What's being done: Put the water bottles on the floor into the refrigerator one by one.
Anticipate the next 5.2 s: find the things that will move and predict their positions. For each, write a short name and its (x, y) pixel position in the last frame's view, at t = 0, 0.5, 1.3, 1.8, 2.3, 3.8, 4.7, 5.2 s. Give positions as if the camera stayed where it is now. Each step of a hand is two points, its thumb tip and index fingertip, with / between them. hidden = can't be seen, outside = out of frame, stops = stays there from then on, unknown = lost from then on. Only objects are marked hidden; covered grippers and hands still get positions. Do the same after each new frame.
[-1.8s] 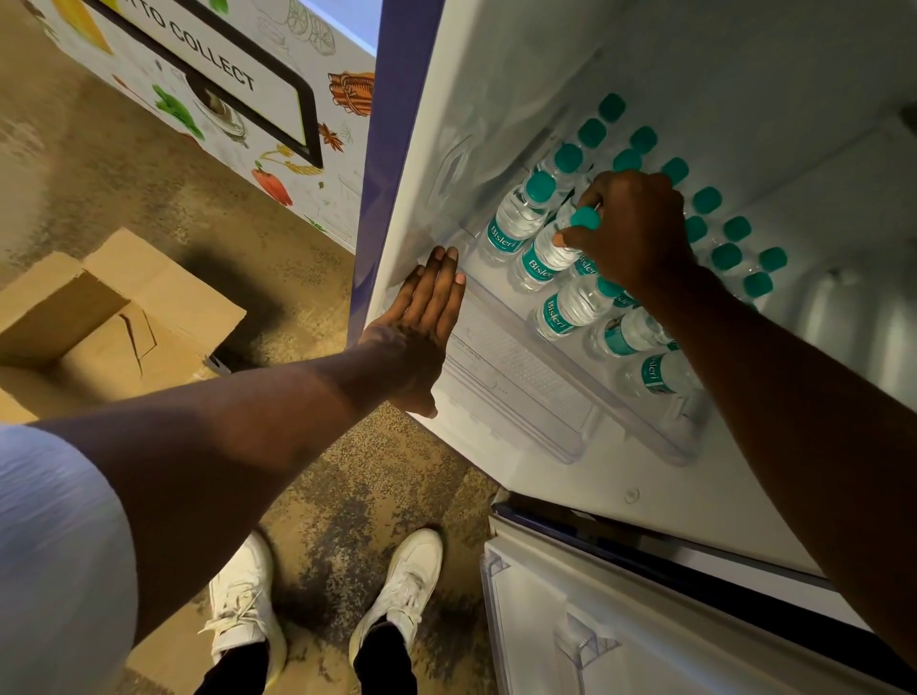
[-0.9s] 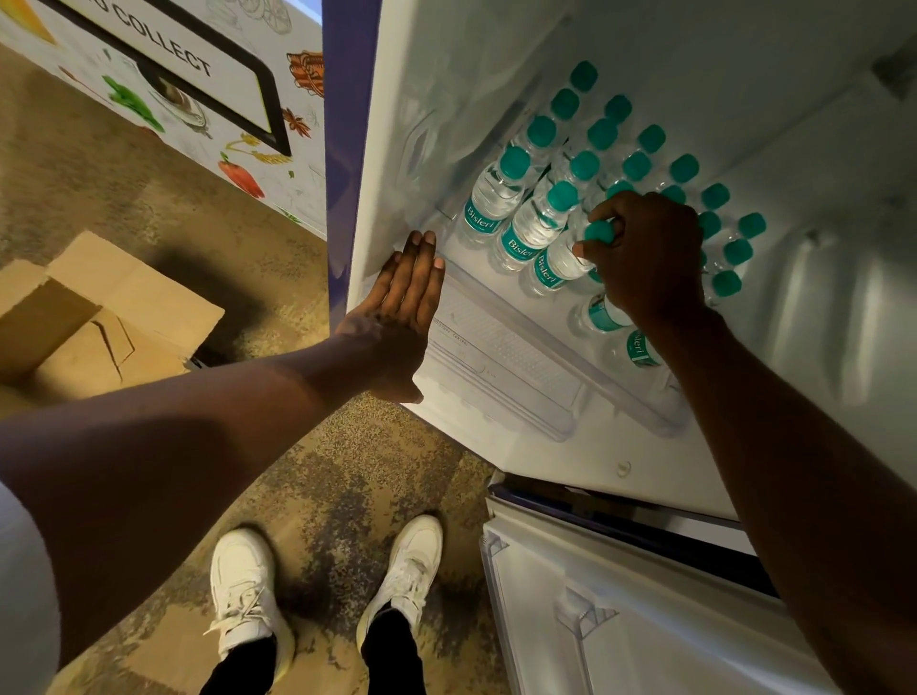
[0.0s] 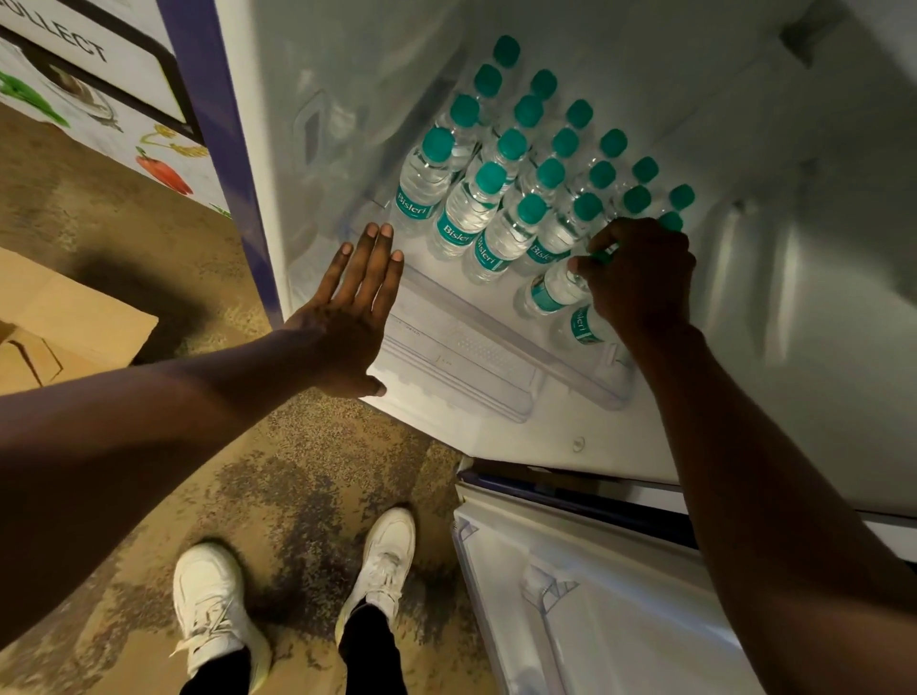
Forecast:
small water bottle with teal cap: (560, 284) (539, 269) (539, 268) (546, 266) stops
small water bottle with teal cap: (589, 324) (589, 324) (589, 324) (589, 324) (589, 324) (578, 293) stops
left hand: (392, 392)/(389, 248) (390, 392)/(389, 246) (396, 388)/(387, 247) (398, 392)/(389, 246) (395, 394)/(389, 243) (392, 397)/(391, 245) (378, 388)/(398, 249) (360, 368)/(399, 254)
right hand: (574, 249)/(605, 239) (558, 264)/(567, 232) (551, 248)/(574, 227) (548, 256)/(580, 210) (615, 317)/(672, 306) (587, 276)/(625, 248) (470, 424)/(531, 385) (481, 432)/(558, 374)

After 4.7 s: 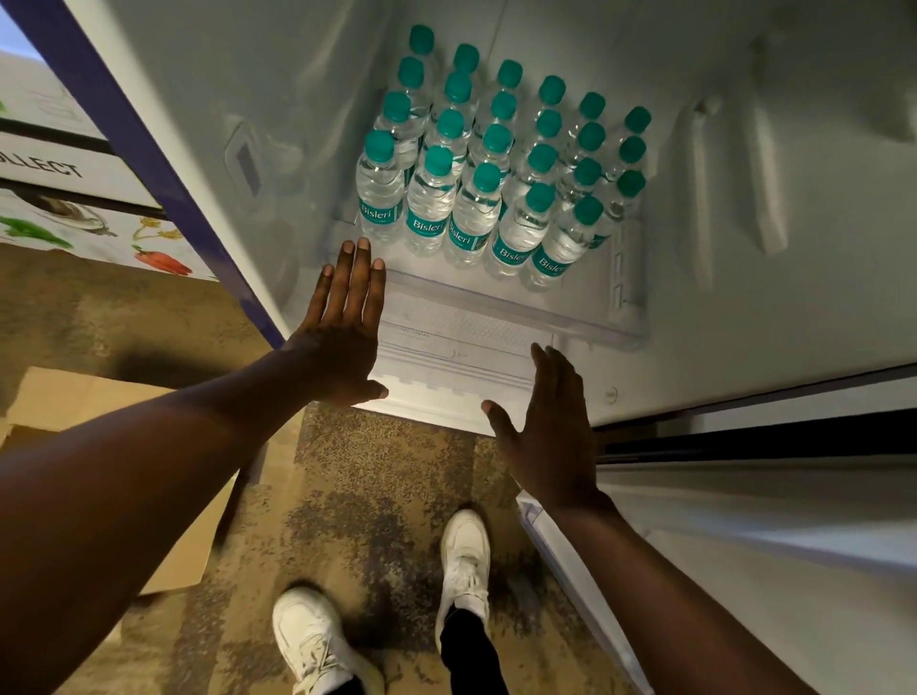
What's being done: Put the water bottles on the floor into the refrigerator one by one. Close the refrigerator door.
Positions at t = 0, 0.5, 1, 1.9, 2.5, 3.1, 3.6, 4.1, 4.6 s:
purple refrigerator door: (759, 573) (759, 573) (759, 573) (759, 573) (759, 573) (759, 573) outside outside outside
left hand: (396, 393)/(374, 257) (374, 379)/(377, 261) (358, 394)/(343, 279) outside/(177, 490) unknown
right hand: (491, 401)/(539, 346) (508, 408)/(563, 329) (508, 403)/(558, 327) unknown

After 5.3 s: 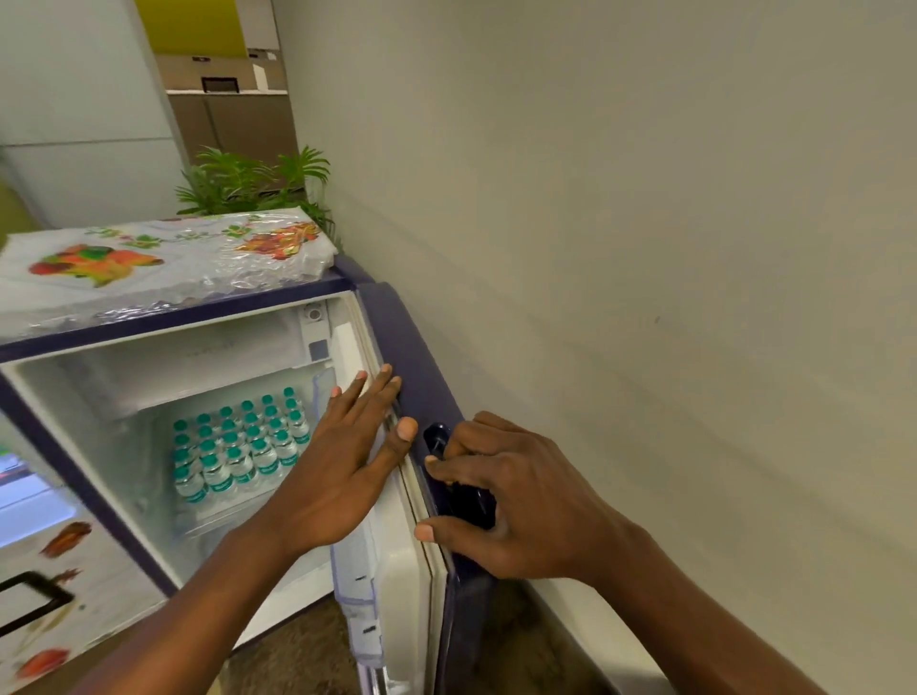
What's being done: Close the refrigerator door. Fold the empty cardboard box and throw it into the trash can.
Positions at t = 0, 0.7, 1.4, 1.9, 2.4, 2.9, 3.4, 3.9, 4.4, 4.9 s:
purple refrigerator door: (408, 509) (284, 532) (267, 478) (272, 441) (271, 429) (271, 427) (398, 472) stops
left hand: (407, 427)/(399, 369) (117, 555)/(134, 474) (6, 460)/outside (80, 436)/outside (87, 420)/outside (74, 445)/outside outside outside outside outside
right hand: (417, 524)/(429, 470) (181, 539)/(180, 476) (134, 477)/(89, 406) (116, 437)/(80, 356) (113, 430)/(77, 341) (98, 439)/(70, 341) (37, 520)/(37, 457) outside outside outside

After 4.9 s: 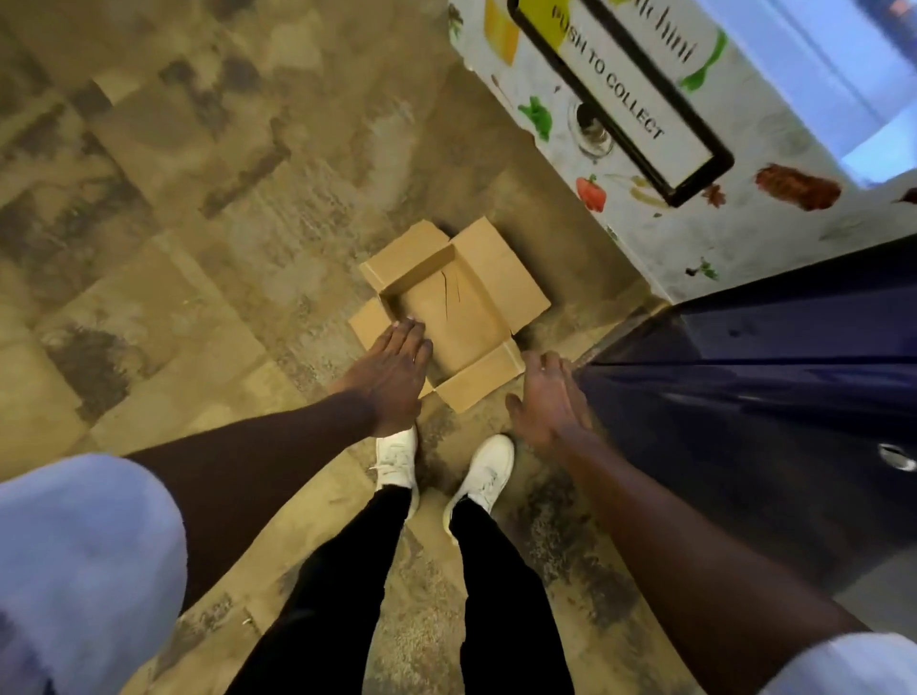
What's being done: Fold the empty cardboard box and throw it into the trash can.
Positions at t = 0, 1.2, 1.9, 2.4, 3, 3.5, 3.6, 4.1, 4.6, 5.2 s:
cardboard box: (450, 312) (452, 311) (469, 314) (521, 282) (590, 307) (606, 420) (653, 473) (644, 651) outside (463, 686)
left hand: (428, 394)/(425, 331) (417, 362)/(410, 362) (390, 358)/(382, 361) (408, 343)/(378, 314) (558, 416)/(483, 314) outside outside outside outside unknown
right hand: (509, 395)/(528, 358) (496, 346)/(505, 351) (518, 383)/(533, 392) (588, 364)/(607, 391) (694, 526)/(722, 588) outside outside outside unknown

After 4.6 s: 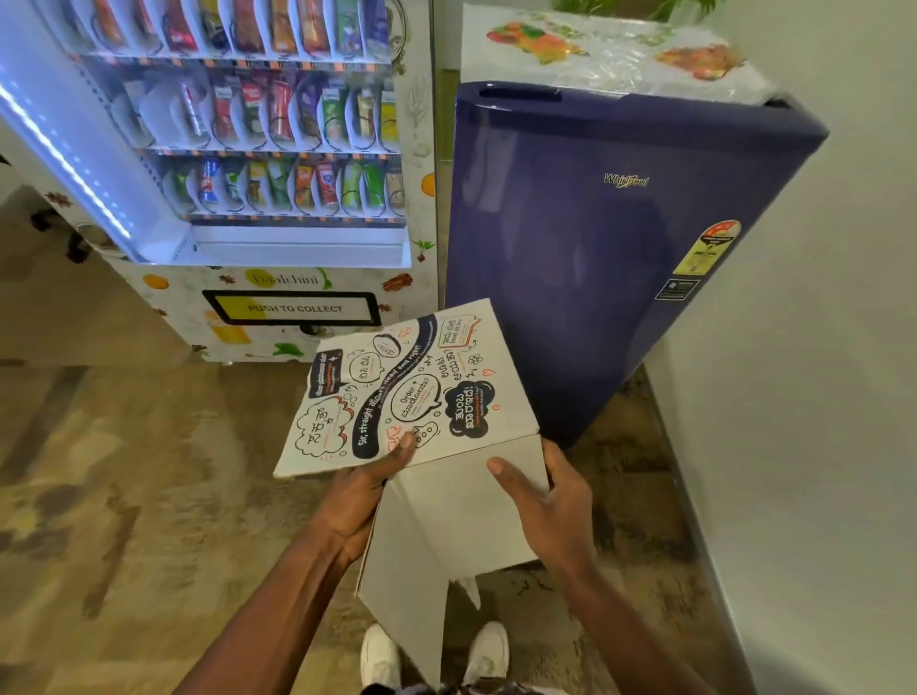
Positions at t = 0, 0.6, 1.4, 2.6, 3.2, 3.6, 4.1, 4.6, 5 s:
cardboard box: (426, 459) (348, 476) (471, 484) (460, 496) (469, 468) (478, 446) (497, 479) (553, 501) (578, 565)
left hand: (418, 444)/(419, 424) (358, 461)/(357, 441) (415, 465)/(373, 449) (418, 481)/(413, 451) (445, 433)/(446, 420) (447, 456)/(453, 426) (484, 476)/(500, 456) (495, 481)/(498, 461) (537, 529)/(546, 507)
right hand: (497, 461)/(516, 435) (438, 462)/(459, 444) (476, 513)/(492, 494) (474, 487)/(533, 433) (419, 506)/(447, 438) (506, 402)/(583, 328) (526, 472)/(532, 453) (609, 517)/(613, 508) (629, 605)/(641, 594)

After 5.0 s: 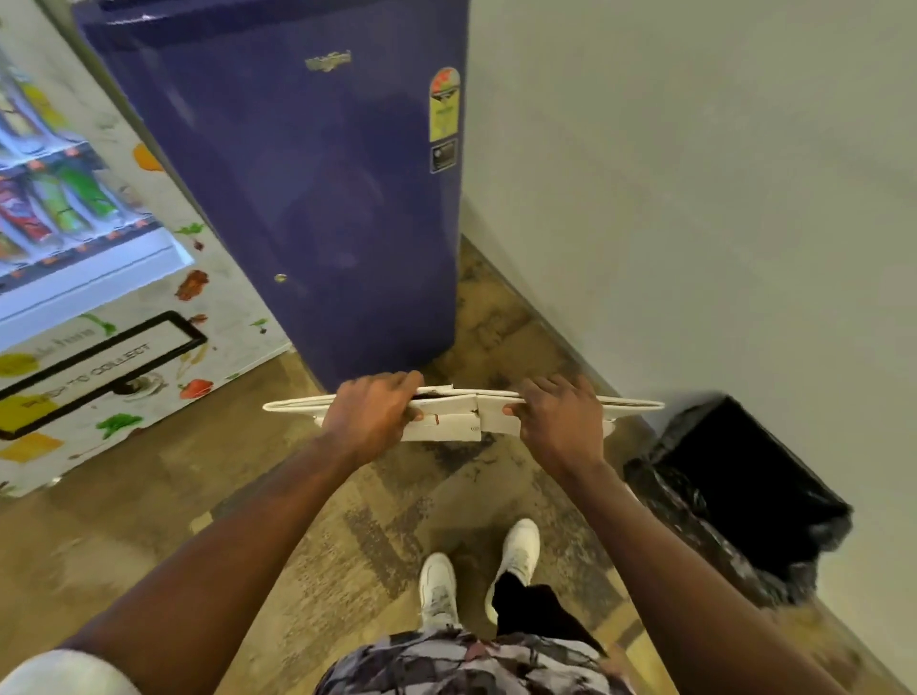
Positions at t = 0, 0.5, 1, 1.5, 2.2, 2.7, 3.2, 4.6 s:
cardboard box: (464, 410) (554, 442) (745, 489) (862, 469) outside outside (856, 472) (734, 486)
left hand: (422, 406)/(419, 385) (515, 429)/(519, 422) (654, 465)/(659, 467) (751, 435)/(758, 427) (818, 444)/(809, 417) (860, 462)/(838, 432) (799, 470)/(782, 448) (685, 474)/(689, 466)
right hand: (511, 412)/(516, 398) (646, 448)/(646, 433) (887, 507)/outside outside outside outside (874, 457)/(875, 445) (730, 489)/(724, 470)

